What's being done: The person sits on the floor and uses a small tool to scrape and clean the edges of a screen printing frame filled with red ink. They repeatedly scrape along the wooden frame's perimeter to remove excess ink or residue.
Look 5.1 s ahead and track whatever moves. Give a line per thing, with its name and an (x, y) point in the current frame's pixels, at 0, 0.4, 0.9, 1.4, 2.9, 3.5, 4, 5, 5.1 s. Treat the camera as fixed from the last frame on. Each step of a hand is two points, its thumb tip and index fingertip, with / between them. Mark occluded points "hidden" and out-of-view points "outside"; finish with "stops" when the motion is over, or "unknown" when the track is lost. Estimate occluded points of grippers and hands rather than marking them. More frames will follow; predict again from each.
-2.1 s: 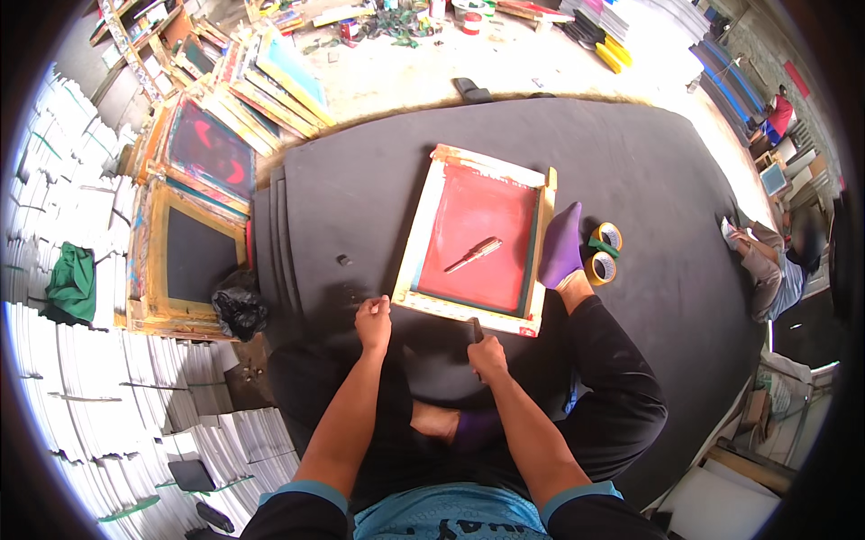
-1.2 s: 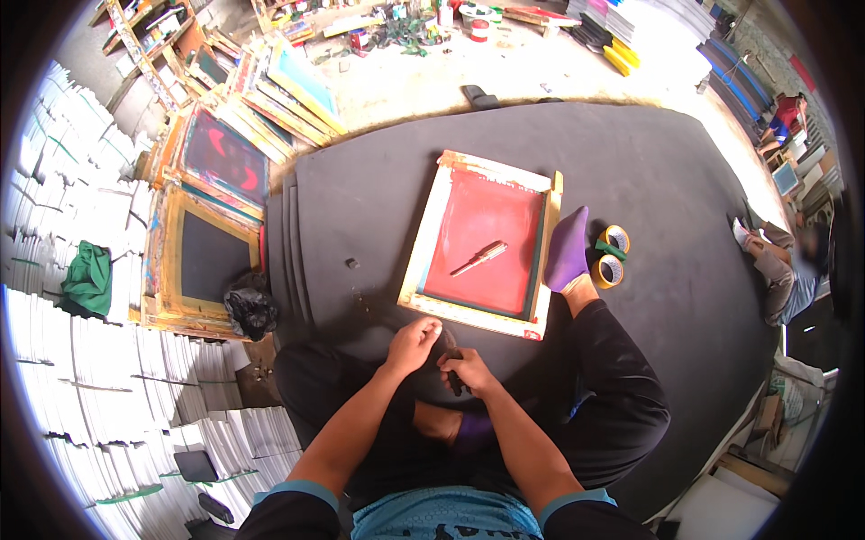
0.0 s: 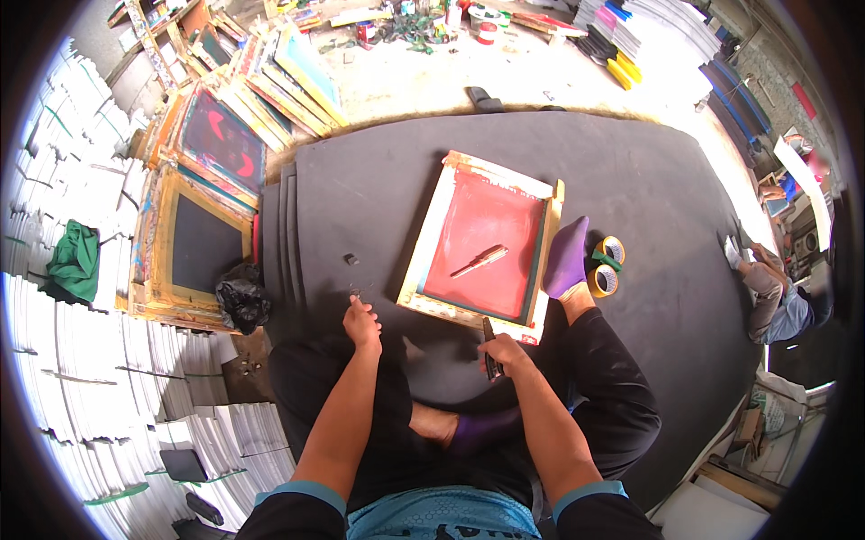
dark metal pliers: (489, 344) (490, 344) (484, 340) (435, 352) (480, 340) (476, 339) (450, 356) (471, 344) (469, 342)
left hand: (352, 295)/(369, 307) (360, 293)/(375, 306) (361, 296)/(373, 309) (430, 327)/(429, 332) (361, 293)/(373, 307) (368, 291)/(378, 306) (436, 330)/(438, 328) (370, 297)/(377, 310) (370, 296)/(377, 309)
right hand: (479, 347)/(482, 351) (486, 349)/(486, 351) (482, 345)/(482, 347) (434, 366)/(431, 363) (473, 345)/(473, 349) (475, 344)/(478, 343) (443, 366)/(441, 365) (462, 350)/(466, 354) (463, 349)/(468, 354)

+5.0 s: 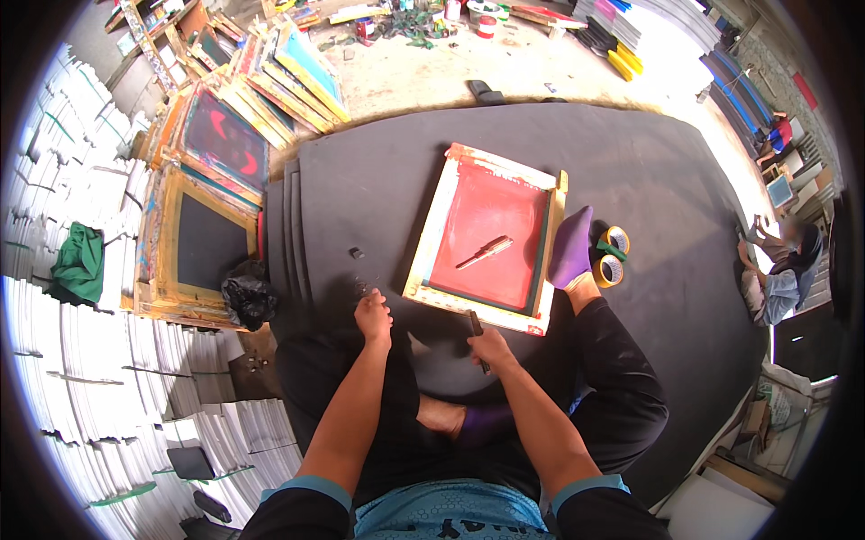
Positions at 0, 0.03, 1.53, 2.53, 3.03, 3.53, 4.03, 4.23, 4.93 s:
dark metal pliers: (477, 333) (476, 331) (474, 336) (471, 336) (469, 333) (464, 335) (465, 329) (464, 330) (452, 344)
left hand: (376, 288)/(383, 300) (376, 287)/(383, 299) (430, 308)/(430, 308) (373, 286)/(379, 298) (375, 285)/(384, 297) (381, 283)/(390, 296) (382, 284)/(392, 297) (382, 285)/(391, 298) (439, 311)/(436, 310)
right hand: (469, 340)/(473, 344) (470, 339)/(475, 344) (468, 344)/(473, 351) (460, 340)/(461, 341) (459, 337)/(462, 341) (452, 334)/(456, 338) (461, 338)/(458, 339) (459, 336)/(458, 340) (443, 350)/(443, 345)

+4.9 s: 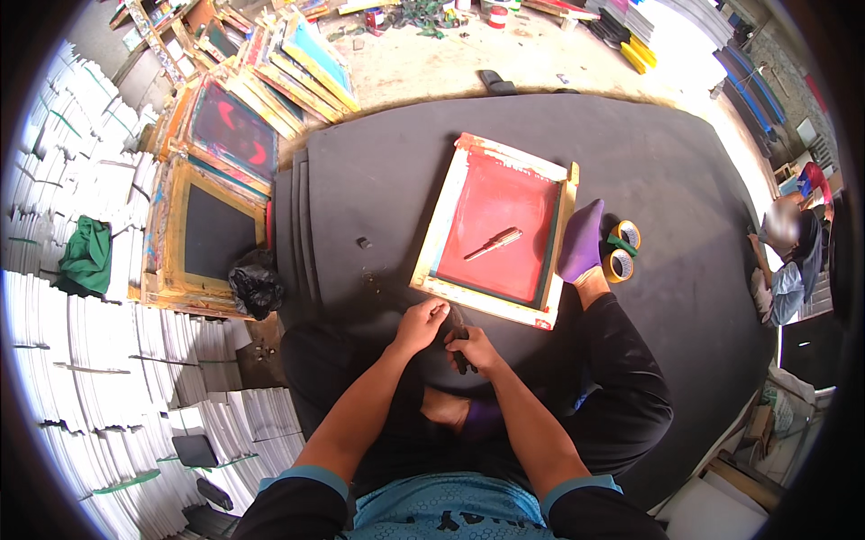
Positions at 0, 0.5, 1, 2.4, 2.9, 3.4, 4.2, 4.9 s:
dark metal pliers: (458, 339) (476, 329) (479, 322) (479, 316) (453, 332) (451, 334) (470, 319) (469, 316)
left hand: (446, 305)/(443, 304) (399, 283)/(401, 291) (362, 282)/(371, 291) (380, 280)/(385, 290) (442, 303)/(441, 302) (438, 295)/(438, 302) (370, 277)/(382, 289) (375, 276)/(388, 287)
right hand: (449, 344)/(449, 340) (464, 328)/(463, 324) (469, 323)/(470, 321) (473, 323)/(474, 327) (449, 343)/(448, 338) (443, 335)/(435, 329) (459, 318)/(462, 320) (465, 322)/(469, 319)

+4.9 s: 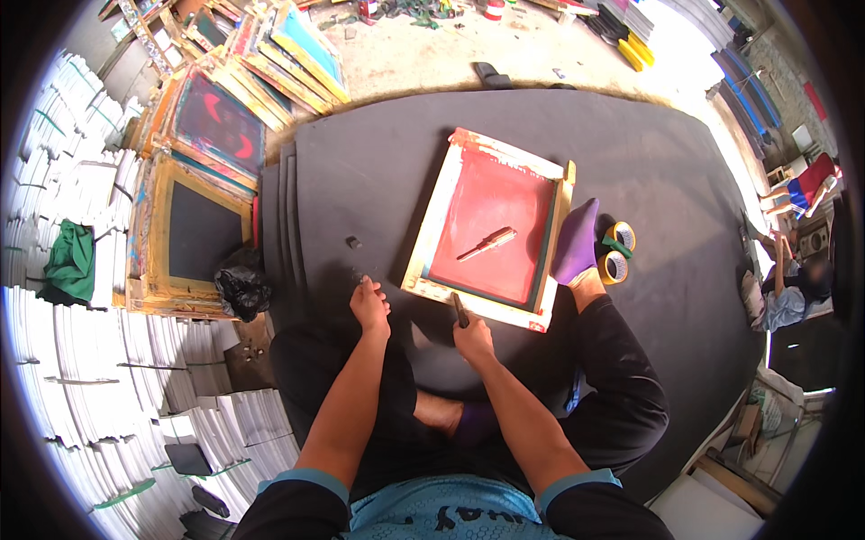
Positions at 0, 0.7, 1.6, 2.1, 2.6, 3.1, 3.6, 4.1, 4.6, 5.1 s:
dark metal pliers: (461, 316) (437, 329) (453, 325) (458, 319) (460, 319) (437, 334) (446, 327) (450, 322) (449, 310) (452, 313)
left hand: (365, 275)/(378, 286) (425, 303)/(429, 309) (364, 277)/(377, 283) (370, 277)/(383, 285) (376, 279)/(388, 288) (425, 298)/(426, 307) (381, 277)/(382, 289) (364, 276)/(378, 290) (372, 275)/(384, 289) (379, 275)/(390, 291)
right hand: (457, 322)/(461, 318) (434, 345)/(434, 336) (444, 323)/(446, 324) (455, 329)/(460, 331) (458, 330)/(462, 326) (433, 340)/(432, 340) (438, 325)/(434, 328) (441, 322)/(442, 324) (445, 322)/(452, 327) (445, 325)/(451, 331)

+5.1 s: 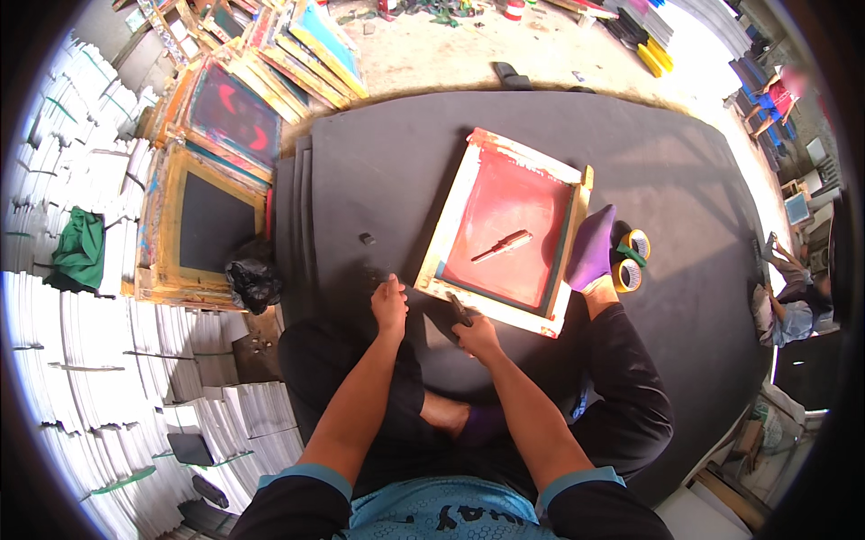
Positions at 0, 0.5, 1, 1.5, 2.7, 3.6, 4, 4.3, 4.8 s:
dark metal pliers: (462, 315) (462, 314) (461, 311) (460, 316) (469, 320) (464, 312) (456, 322) (439, 327) (447, 324)
left hand: (391, 274)/(401, 289) (416, 285)/(416, 297) (419, 284)/(419, 295) (422, 285)/(422, 293) (376, 275)/(381, 287) (427, 288)/(414, 278) (427, 289)/(424, 291) (427, 291)/(428, 303) (376, 271)/(373, 278)
right hand: (455, 326)/(461, 332) (454, 322)/(462, 324) (458, 322)/(469, 320) (459, 325)/(468, 319) (458, 317)/(462, 322) (461, 321)/(468, 319) (448, 329)/(453, 331) (432, 333)/(433, 340) (438, 314)/(438, 325)

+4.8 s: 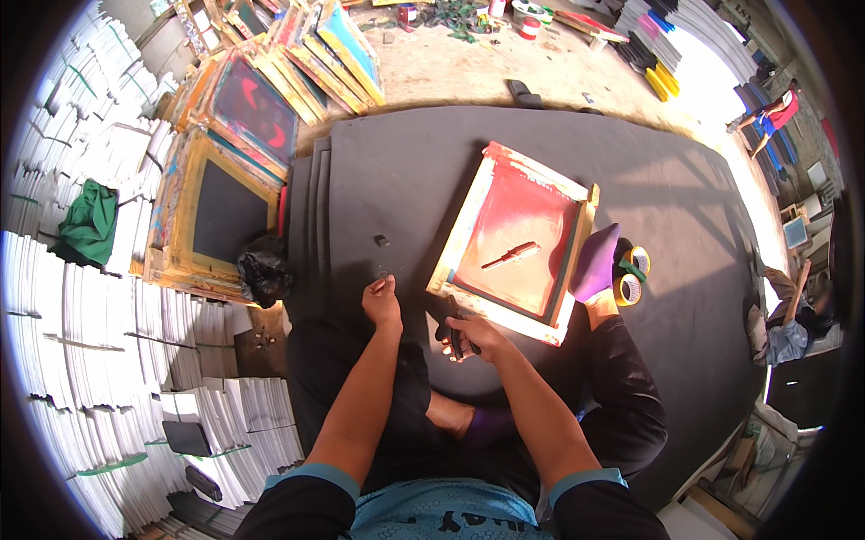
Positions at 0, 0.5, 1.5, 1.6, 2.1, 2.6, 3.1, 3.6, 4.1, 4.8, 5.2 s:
left hand: (387, 274)/(383, 281) (430, 286)/(421, 284) (442, 296)/(424, 289) (441, 292)/(425, 285) (441, 291)/(426, 286) (440, 293)/(426, 287) (428, 288)/(424, 295) (417, 289)/(417, 296) (391, 280)/(387, 286) (433, 293)/(422, 289) (430, 295)/(421, 289)
right hand: (448, 318)/(446, 329) (451, 323)/(457, 332) (459, 328)/(470, 328) (453, 326)/(459, 329) (442, 320)/(443, 329) (448, 324)/(457, 327) (446, 330)/(453, 324) (435, 336)/(439, 339) (457, 314)/(456, 319) stops

